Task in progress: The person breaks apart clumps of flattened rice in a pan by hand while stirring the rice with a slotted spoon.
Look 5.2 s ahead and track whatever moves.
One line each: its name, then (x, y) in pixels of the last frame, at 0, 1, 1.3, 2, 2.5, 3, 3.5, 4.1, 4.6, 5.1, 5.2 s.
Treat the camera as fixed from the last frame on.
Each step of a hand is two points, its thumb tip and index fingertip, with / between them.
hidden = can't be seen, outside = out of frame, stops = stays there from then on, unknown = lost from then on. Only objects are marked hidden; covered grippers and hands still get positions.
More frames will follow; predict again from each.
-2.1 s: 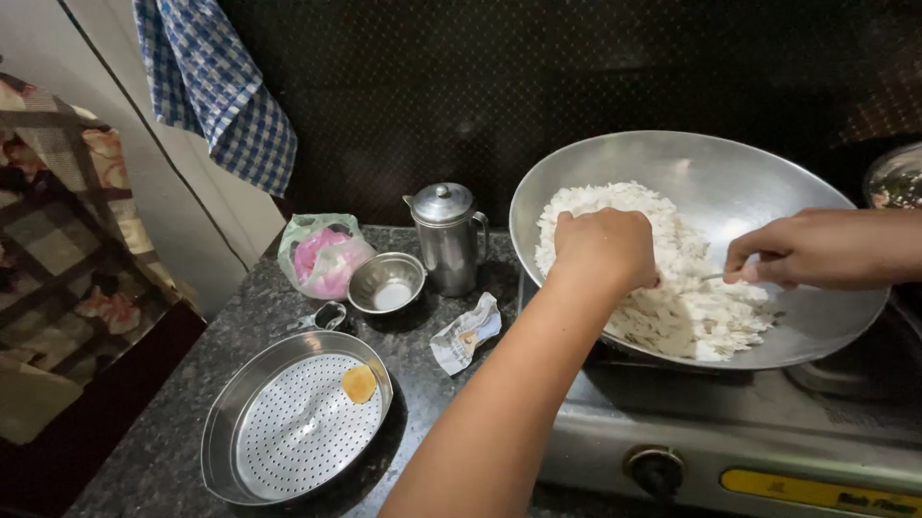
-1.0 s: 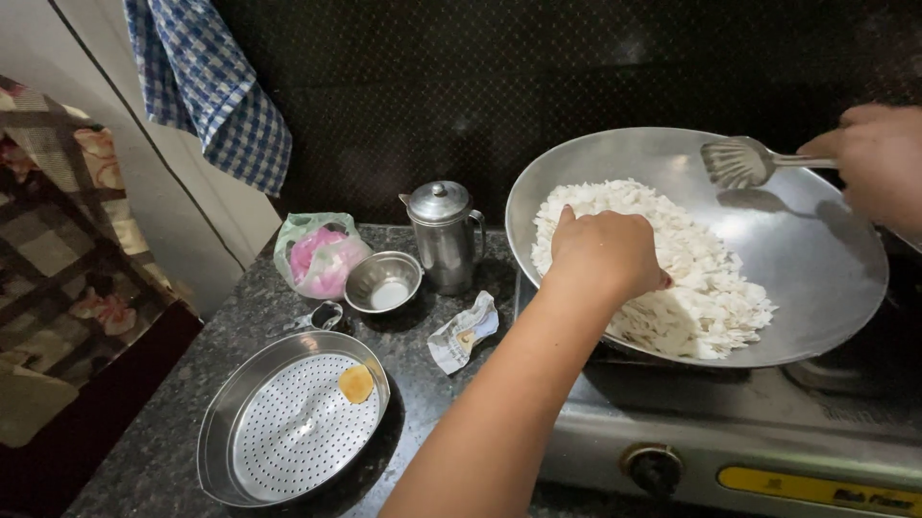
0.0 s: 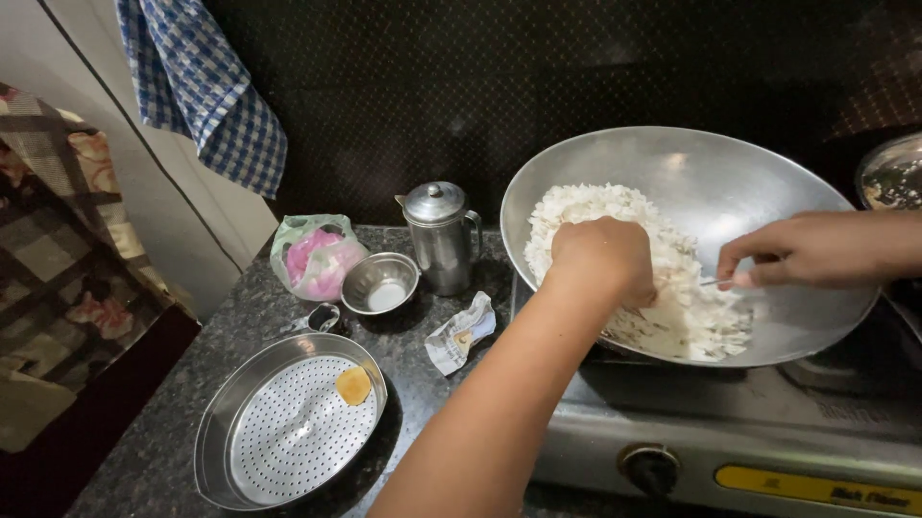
steel slotted spoon: (717, 281) (746, 246) (818, 202) (703, 217) (765, 185) (720, 288) (734, 203) (788, 169) (631, 221) (749, 157) (764, 157)
white flattened rice: (663, 272) (657, 283) (656, 278) (655, 292) (655, 287) (649, 288) (658, 282) stops
left hand: (643, 300)/(626, 273) (666, 270)/(627, 247) (672, 165)/(611, 177) (593, 137)/(588, 168) (595, 142)/(587, 178) (596, 148)/(586, 183) (593, 141)/(587, 172) (591, 139)/(598, 208) (564, 141)/(583, 177) (572, 143)/(589, 186) (581, 139)/(594, 186)
right hand: (740, 287)/(733, 287) (775, 249)/(786, 239) (849, 204)/(855, 198) (751, 206)/(707, 205) (787, 206)/(784, 182) (723, 295)/(742, 300) (761, 203)/(771, 226) (832, 203)/(822, 173) (673, 232)/(626, 219) (838, 158)/(782, 146) (812, 173)/(793, 147)

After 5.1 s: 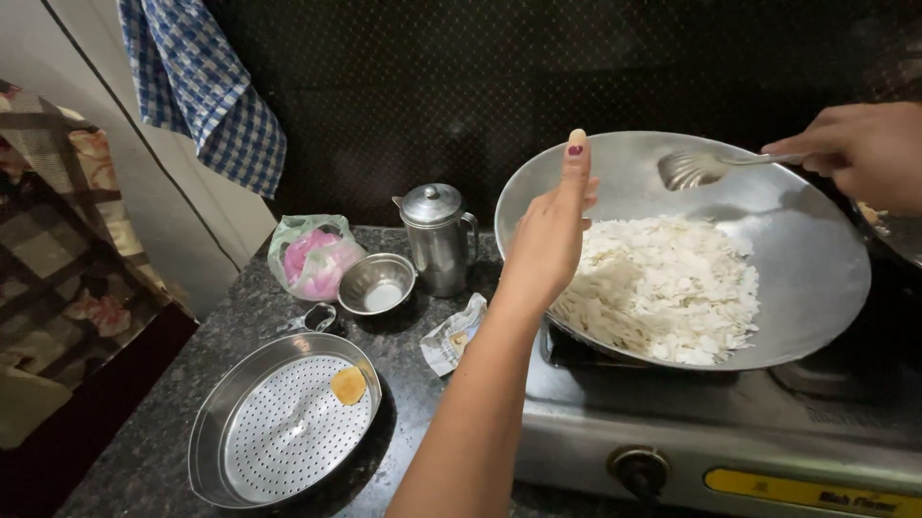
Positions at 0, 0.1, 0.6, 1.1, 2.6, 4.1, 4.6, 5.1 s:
steel slotted spoon: (749, 161) (763, 162) (727, 281) (714, 228) (687, 300) (682, 174) (736, 173) (728, 193)
white flattened rice: (655, 286) (658, 284) (655, 285) (652, 277) (655, 262) (662, 262) (666, 277) (669, 271)
left hand: (572, 145)/(589, 188) (581, 142)/(594, 188) (576, 144)/(590, 185) (571, 149)/(586, 189) (566, 143)/(579, 181) (548, 144)/(568, 181) (545, 147)/(568, 182) (629, 212)/(586, 205)
right hand: (837, 163)/(782, 151) (810, 178)/(792, 151) (725, 291)/(747, 295) (729, 225)/(754, 243) (715, 301)/(703, 308) (713, 173)/(678, 169) (779, 172)/(737, 179) (755, 211)/(749, 182)

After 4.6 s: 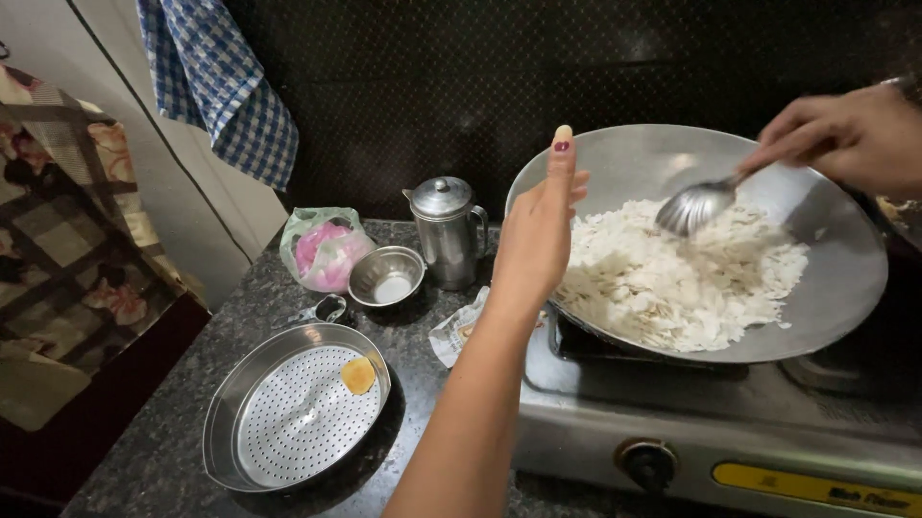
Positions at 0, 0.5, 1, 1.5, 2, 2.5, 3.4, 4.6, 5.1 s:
steel slotted spoon: (749, 173) (740, 193) (722, 266) (714, 211) (713, 200) (699, 210) (718, 218) (727, 211) (723, 206)
white flattened rice: (677, 276) (679, 270) (657, 278) (663, 268) (649, 259) (643, 270) stops
left hand: (558, 144)/(579, 180) (641, 211)/(597, 203) (594, 287)/(599, 270) (614, 278)/(595, 240) (605, 299)/(612, 284) (593, 228)/(620, 217) (587, 231)/(608, 204) (586, 202)/(577, 191) (570, 198)/(564, 184)
right hand: (794, 172)/(750, 179) (768, 211)/(763, 182) (728, 276)/(737, 279) (727, 212)/(739, 231) (720, 249)/(693, 192) (765, 234)/(730, 212) (726, 191)/(717, 197) (772, 202)/(754, 201) (747, 200)/(733, 204)

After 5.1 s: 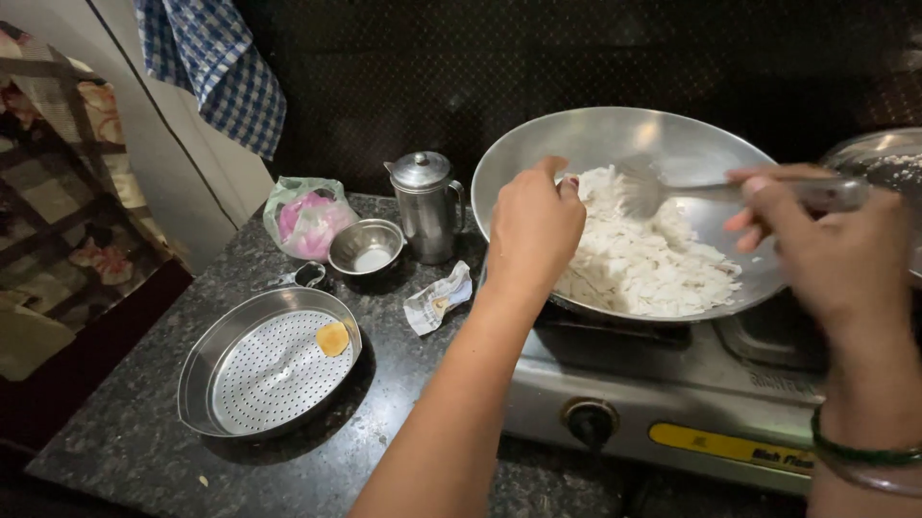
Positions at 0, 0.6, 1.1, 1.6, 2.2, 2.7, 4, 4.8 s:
steel slotted spoon: (720, 191) (738, 190) (721, 205) (749, 233) (683, 205) (644, 251) (709, 120) (710, 117)
white flattened rice: (638, 250) (639, 250) (639, 251) (638, 252) (632, 248) (626, 233) (640, 235) (642, 239)
left hand: (569, 177)/(563, 163) (568, 174)/(563, 156) (579, 174)/(573, 157) (569, 167)/(564, 153) (553, 166)/(549, 150) (516, 139)/(520, 118) (533, 145)/(534, 125) (540, 144)/(530, 124)
right hand: (744, 186)/(730, 190) (796, 176)/(778, 171) (765, 221)/(766, 212) (791, 241)/(777, 220) (703, 208)/(710, 225) (686, 245)/(673, 244) (783, 130)/(748, 103) (765, 117)/(736, 119)

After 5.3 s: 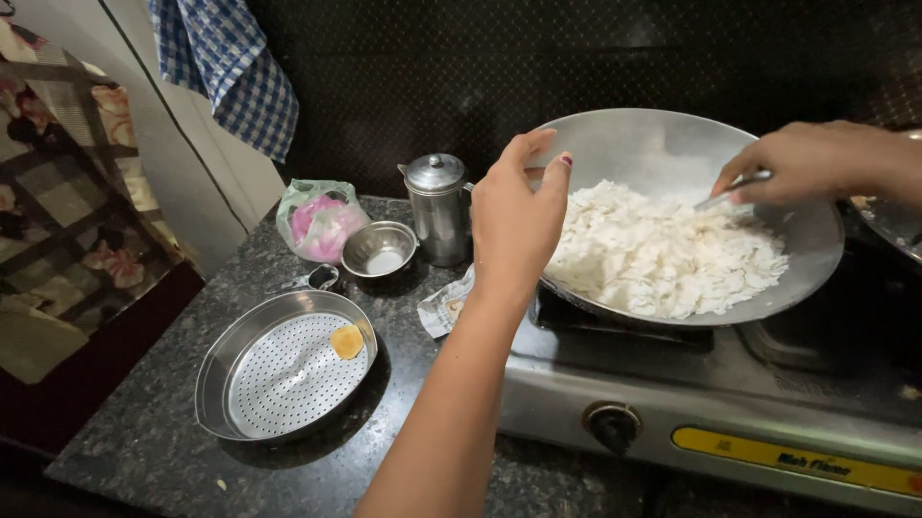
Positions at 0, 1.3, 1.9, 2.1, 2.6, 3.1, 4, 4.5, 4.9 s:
steel slotted spoon: (717, 197) (766, 215) (664, 231) (699, 186) (736, 127) (617, 160) (703, 165) (710, 242) (709, 193)
white flattened rice: (658, 252) (650, 256) (639, 256) (638, 251) (635, 249) (640, 255) (638, 253) (646, 259) (646, 261)
left hand: (563, 158)/(547, 134) (575, 166)/(563, 143) (549, 175)/(564, 147) (543, 179)/(556, 148) (538, 177)/(551, 150) (536, 174)/(544, 153) (547, 171)/(555, 149) stops
right hand: (734, 200)/(731, 185) (813, 218)/(791, 201) (693, 229)/(698, 241) (753, 183)/(750, 196) (796, 134)/(781, 116) (669, 151)/(636, 146) (745, 174)/(728, 154) (713, 236)/(723, 247) (746, 188)/(766, 211)

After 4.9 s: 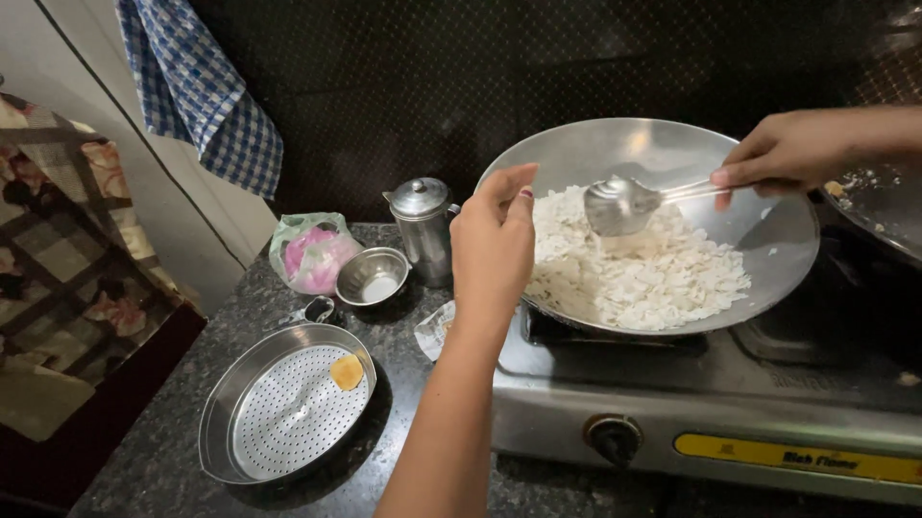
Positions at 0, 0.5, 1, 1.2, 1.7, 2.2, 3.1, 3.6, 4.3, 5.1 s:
steel slotted spoon: (684, 191) (747, 163) (697, 273) (652, 268) (679, 170) (701, 121) (670, 157) (670, 168) (659, 209) (663, 264)
white flattened rice: (631, 263) (626, 258) (610, 260) (603, 256) (614, 255) (614, 249) (612, 252) (617, 253) (621, 263) (614, 248)
left hand: (523, 190)/(529, 169) (552, 191)/(550, 169) (557, 188)/(552, 168) (553, 188)/(548, 168) (538, 187)/(537, 167) (529, 184)/(530, 164) (508, 187)/(510, 170) (521, 189)/(519, 167) (528, 188)/(525, 168) (513, 178)/(513, 157)
right hand: (718, 184)/(741, 204) (806, 166)/(782, 155) (732, 273)/(727, 273) (687, 258)/(685, 268) (723, 167)/(723, 182) (761, 117)/(735, 108) (728, 138)/(690, 145) (716, 176)/(695, 154) (687, 209)/(706, 225) (703, 255)/(691, 262)

